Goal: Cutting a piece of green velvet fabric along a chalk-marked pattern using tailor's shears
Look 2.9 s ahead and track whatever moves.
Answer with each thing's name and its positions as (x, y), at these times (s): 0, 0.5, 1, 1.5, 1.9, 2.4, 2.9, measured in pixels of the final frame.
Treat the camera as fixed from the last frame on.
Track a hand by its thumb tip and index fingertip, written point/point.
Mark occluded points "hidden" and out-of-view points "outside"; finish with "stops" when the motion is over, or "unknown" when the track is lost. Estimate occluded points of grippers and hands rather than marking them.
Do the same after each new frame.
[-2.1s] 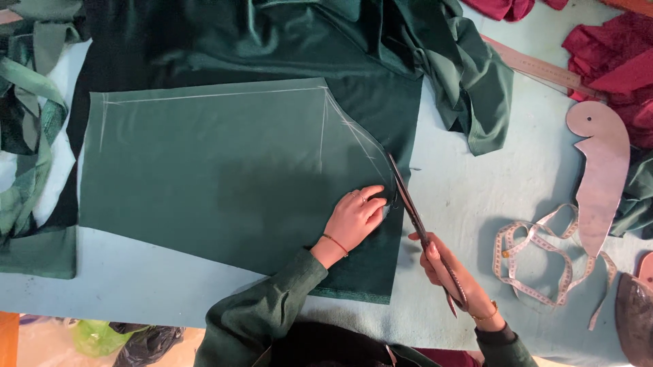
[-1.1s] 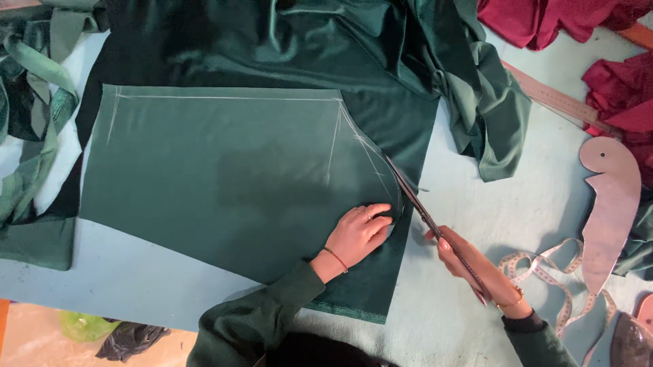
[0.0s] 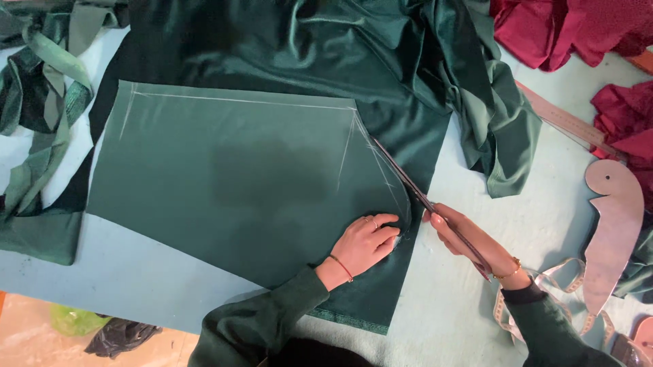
large tailor's shears: (426, 204) (417, 199) (403, 197) (392, 199) (386, 184) (382, 184) (380, 184)
chalk-marked green fabric piece: (253, 182) (251, 183) (247, 183) (246, 183) (244, 181) (242, 180) (235, 183)
left hand: (392, 233)/(396, 235) (382, 234)/(384, 232) (355, 232)/(352, 230) (344, 235)/(339, 234) stops
right hand: (431, 210)/(432, 233) (418, 203)/(421, 224) (402, 197)/(402, 223) (398, 193)/(383, 215) (388, 189)/(373, 204) (384, 187)/(373, 207) (383, 192)/(371, 209)

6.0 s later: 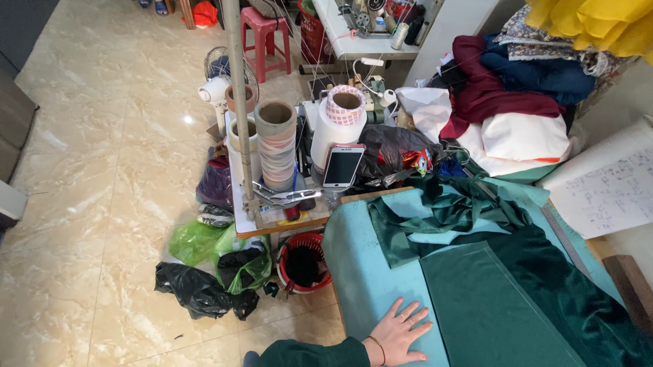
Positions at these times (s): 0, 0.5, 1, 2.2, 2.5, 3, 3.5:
chalk-marked green fabric piece: (488, 316) (488, 316) (488, 316) (488, 316) (488, 316) (488, 316) (515, 349)
left hand: (426, 359)/(433, 324) (427, 355)/(433, 319) (442, 351)/(441, 316) outside outside outside outside

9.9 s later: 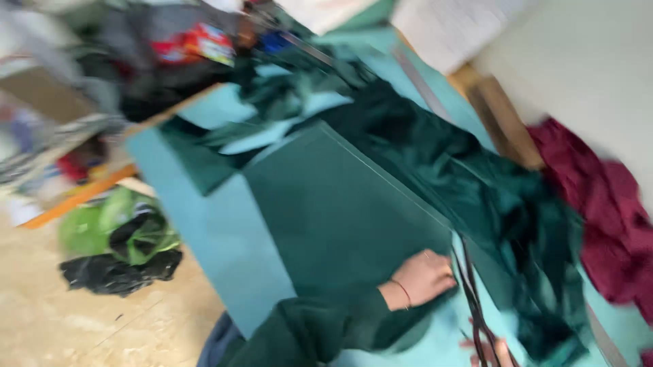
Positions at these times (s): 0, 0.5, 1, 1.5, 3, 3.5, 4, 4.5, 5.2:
large tailor's shears: (477, 318) (519, 293) (519, 263) (512, 259) (479, 239) (468, 230) (459, 223) (451, 215) (436, 200)
chalk-marked green fabric piece: (342, 234) (350, 218) stops
left hand: (456, 283)/(446, 281) (455, 269)/(452, 233) (459, 265)/(455, 227) (458, 266)/(455, 228) (461, 263)/(455, 225) (462, 261)/(456, 224) (466, 257)/(461, 225) (465, 257)/(462, 222) (466, 265)/(466, 245)
right hand: (504, 341)/(477, 324) (539, 311)/(513, 285) (528, 272)/(501, 257) (528, 275)/(502, 258) (494, 251)/(470, 237) (482, 242)/(459, 228) (469, 235)/(449, 221) (459, 221)/(440, 214) (445, 210)/(426, 202)

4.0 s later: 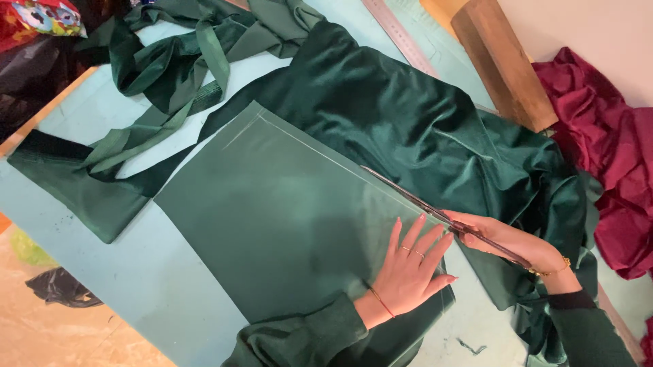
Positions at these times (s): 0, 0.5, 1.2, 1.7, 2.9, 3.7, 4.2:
large tailor's shears: (447, 220) (437, 214) (416, 202) (404, 196) (368, 172) (348, 164) (347, 163)
left hand: (457, 277)/(450, 236) (456, 279)/(451, 233) (458, 296)/(457, 268) (459, 300)/(461, 272) (463, 307)/(468, 283) (280, 145)/(262, 116) (280, 143)/(261, 113)
right hand: (459, 237)/(435, 215) (447, 226)/(422, 210) (428, 220)/(404, 202) (408, 206)/(391, 210) (369, 181)/(364, 188) (351, 173)/(346, 165) (347, 171)/(343, 164)

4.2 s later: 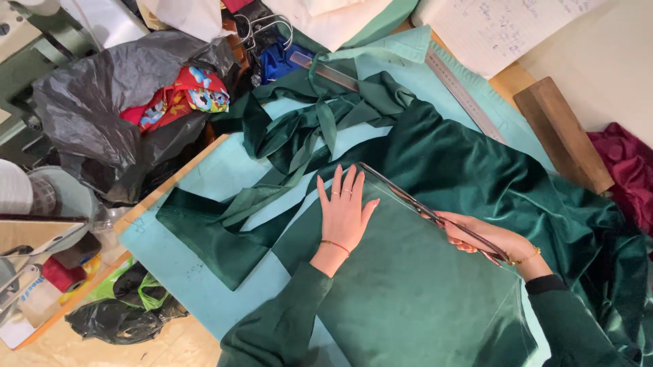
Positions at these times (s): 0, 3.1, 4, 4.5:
large tailor's shears: (434, 216) outside stops
chalk-marked green fabric piece: (408, 294) (414, 332) (390, 328) (353, 349)
left hand: (378, 199)/(361, 173) (308, 297)/(292, 273) (286, 251)/(272, 249) (251, 317)/(230, 294)
right hand: (442, 226)/(427, 216) outside outside outside

